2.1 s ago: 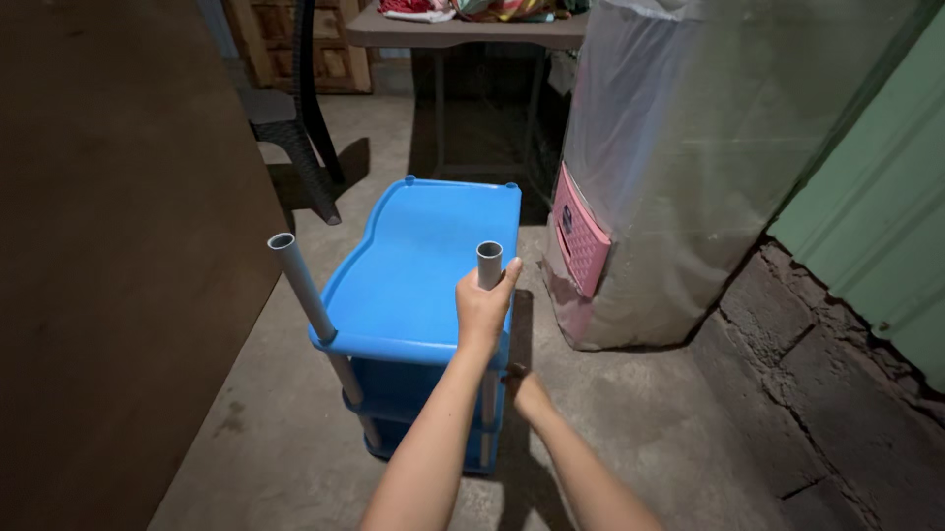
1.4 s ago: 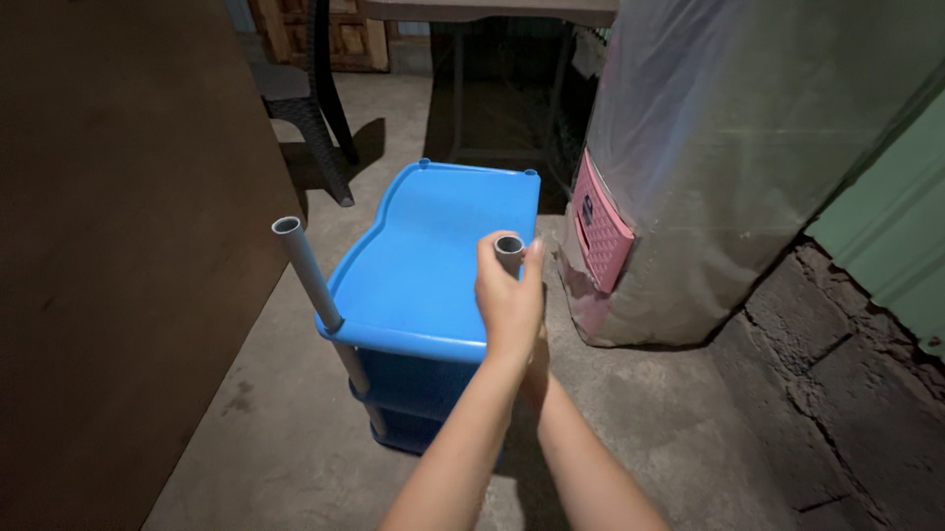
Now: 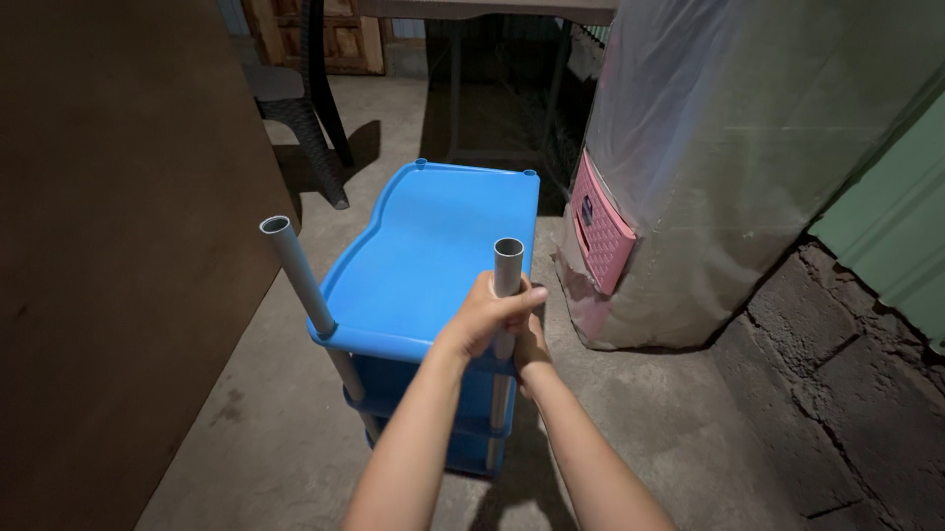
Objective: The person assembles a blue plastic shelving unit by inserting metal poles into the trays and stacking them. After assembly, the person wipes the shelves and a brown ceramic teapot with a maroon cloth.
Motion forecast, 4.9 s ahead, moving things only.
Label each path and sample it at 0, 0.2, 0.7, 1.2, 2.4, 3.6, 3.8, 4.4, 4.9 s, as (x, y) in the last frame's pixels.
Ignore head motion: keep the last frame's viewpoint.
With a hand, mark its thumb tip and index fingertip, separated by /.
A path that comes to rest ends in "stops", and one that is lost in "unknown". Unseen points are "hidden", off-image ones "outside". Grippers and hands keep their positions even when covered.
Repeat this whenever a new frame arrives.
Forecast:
left hand: (541, 296)/(526, 304) (544, 295)/(528, 299) (541, 293)/(526, 307) (537, 294)/(523, 302) outside outside outside outside outside
right hand: (517, 301)/(505, 306) (520, 301)/(507, 303) (520, 301)/(506, 301) (506, 298)/(495, 298) (164, 33)/(169, 46) outside outside outside outside

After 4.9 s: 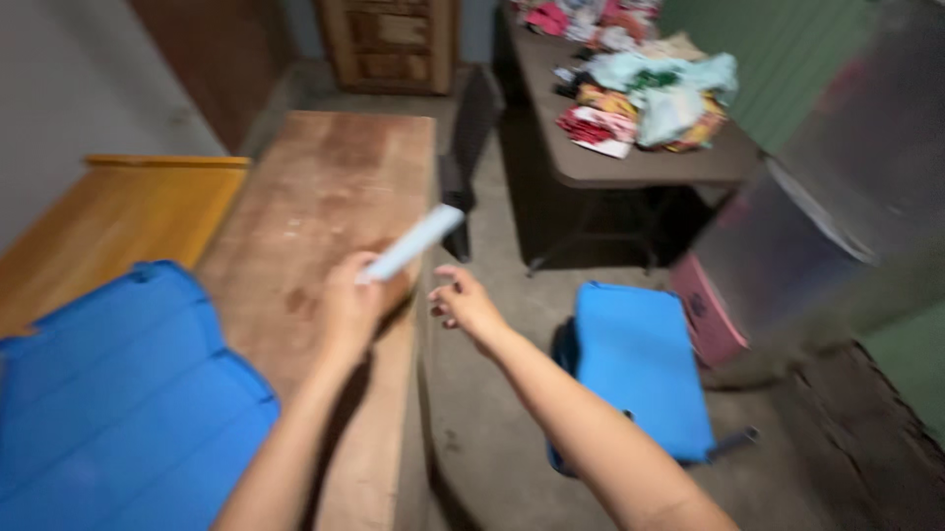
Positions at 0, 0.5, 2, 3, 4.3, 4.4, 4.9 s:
blue plastic shelving unit: (638, 372) (638, 372) (647, 382) (596, 404) (607, 428) stops
gray metal pole: (732, 442) (732, 442) (665, 458) (541, 465) stops
gray metal pole: (411, 245) (712, 382) (804, 426) (757, 408) (714, 394) stops
left hand: (370, 287)/(370, 268) (688, 386)/(685, 371) (669, 460)/(663, 453) (544, 462)/(521, 463) (691, 416)/(686, 400) stops
right hand: (439, 294)/(439, 276) (686, 399)/(703, 367) (786, 434)/(777, 425) (741, 417)/(736, 406) (705, 399)/(707, 392) stops

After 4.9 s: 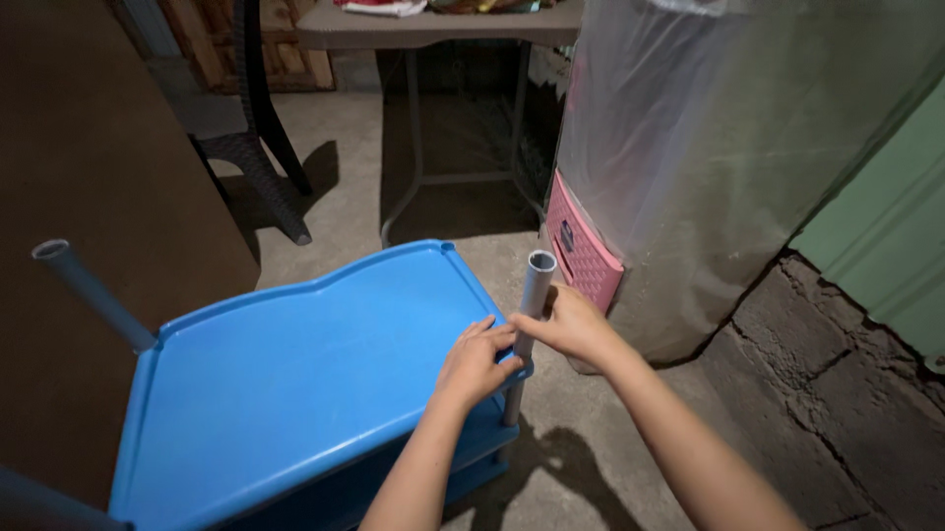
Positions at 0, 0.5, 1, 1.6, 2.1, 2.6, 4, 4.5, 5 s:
left hand: (522, 365)/(520, 340) (496, 323)/(495, 284) (574, 251)/(554, 264) (564, 260)/(546, 273) (569, 276)/(549, 282) (576, 265)/(558, 286) (562, 291)/(540, 296) (574, 298)/(556, 307) (466, 402)/(474, 393)
right hand: (516, 317)/(529, 300) (515, 277)/(526, 273) (488, 368)/(504, 349) (483, 371)/(507, 343) (485, 370)/(523, 344) (486, 373)/(518, 345) (486, 373)/(515, 346) (488, 375)/(522, 346) (492, 373)/(512, 365)

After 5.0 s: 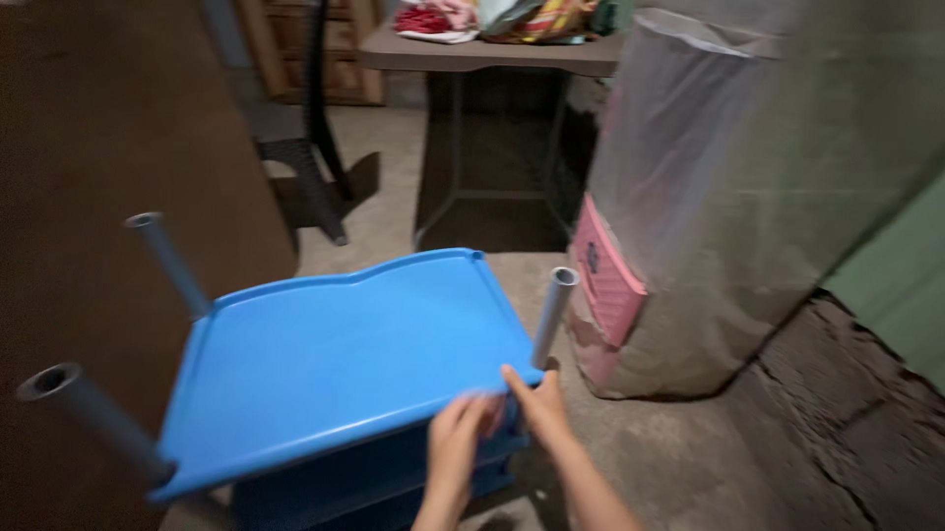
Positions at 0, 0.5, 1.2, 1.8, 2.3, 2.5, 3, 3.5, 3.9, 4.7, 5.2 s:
blue plastic shelving unit: (351, 381) (352, 392) (413, 332) (388, 347) (374, 295) stops
gray metal pole: (103, 425) (67, 417) (229, 202) (285, 183) (270, 184) stops
gray metal pole: (552, 317) (543, 340) (427, 376) (296, 424) (240, 452) stops
left hand: (481, 397)/(488, 391) (373, 405)/(368, 396) (396, 363)/(342, 345) (331, 377)/(302, 343) (288, 408)/(278, 381) (188, 384)/(194, 383) outside outside outside outside unknown
right hand: (507, 376)/(527, 371) (505, 364)/(501, 368) (446, 396)/(455, 372) (388, 342)/(386, 359) (327, 239)/(324, 262) (226, 170)/(226, 200) outside unknown

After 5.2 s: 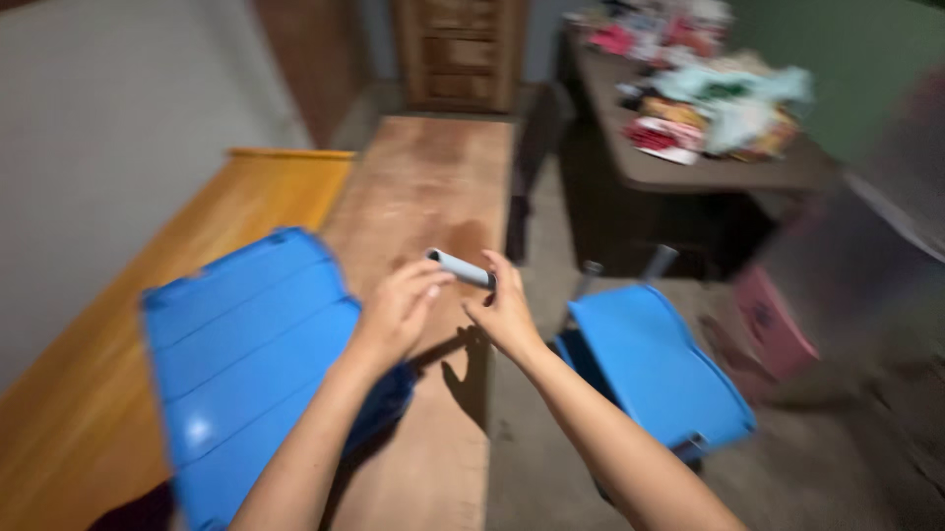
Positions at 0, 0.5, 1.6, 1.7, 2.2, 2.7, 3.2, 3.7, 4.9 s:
gray metal pole: (461, 268) (825, 388) (769, 416) (772, 412) (782, 418) (758, 415) (770, 426) stops
left hand: (433, 292)/(446, 279) (777, 419)/(792, 404) (737, 456)/(739, 414) (733, 452)/(738, 413) (733, 446)/(735, 413) (730, 447)/(732, 417) (727, 449)/(733, 421) (728, 468)/(728, 460) (726, 446)/(712, 431)
right hand: (475, 304)/(488, 259) (796, 393)/(797, 383) (761, 419)/(759, 411) (763, 417)/(761, 410) (773, 422)/(771, 411) (749, 421)/(754, 420) (772, 428)/(768, 399) (738, 422)/(729, 415) (745, 435)/(746, 419)

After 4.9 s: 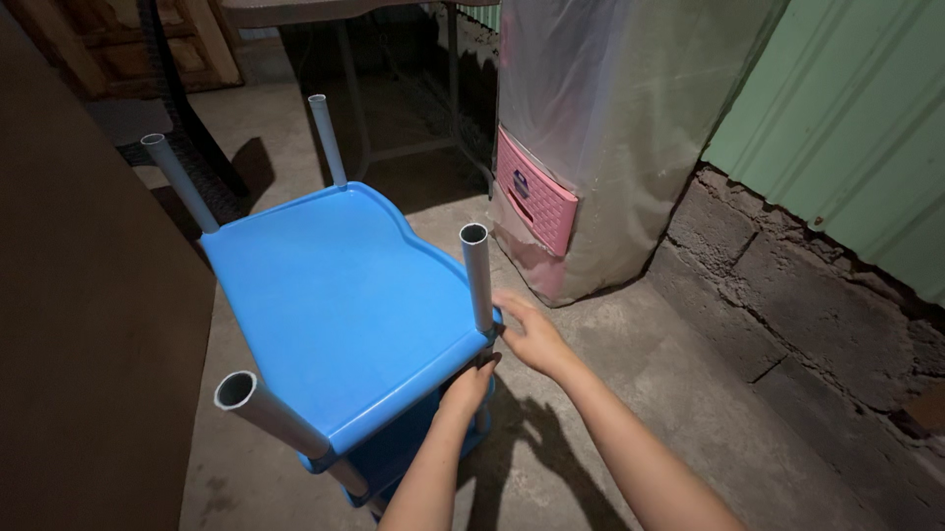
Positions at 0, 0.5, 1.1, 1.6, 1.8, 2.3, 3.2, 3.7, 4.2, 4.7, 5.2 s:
gray metal pole: (478, 279) (478, 279) (487, 299) (490, 293) (493, 293) (500, 275) (499, 286) (502, 273) (497, 285) (493, 289) (497, 277)
left hand: (499, 358)/(482, 345) (499, 357)/(489, 354) (482, 350)/(472, 322) (482, 352)/(475, 331) (483, 351)/(477, 327) (527, 250)/(501, 241) (528, 253)/(513, 264) (531, 238)/(516, 261) (531, 251)/(516, 255) (530, 261)/(516, 269) (528, 239)/(511, 258)
right hand: (501, 327)/(498, 301) (500, 328)/(498, 308) (471, 267)/(466, 241) (495, 277)/(481, 253) (489, 278)/(490, 254) (509, 334)/(499, 320) (509, 354)/(490, 318) (502, 350)/(493, 324) (508, 358)/(495, 324) (508, 356)/(495, 315) (488, 355)/(491, 340)

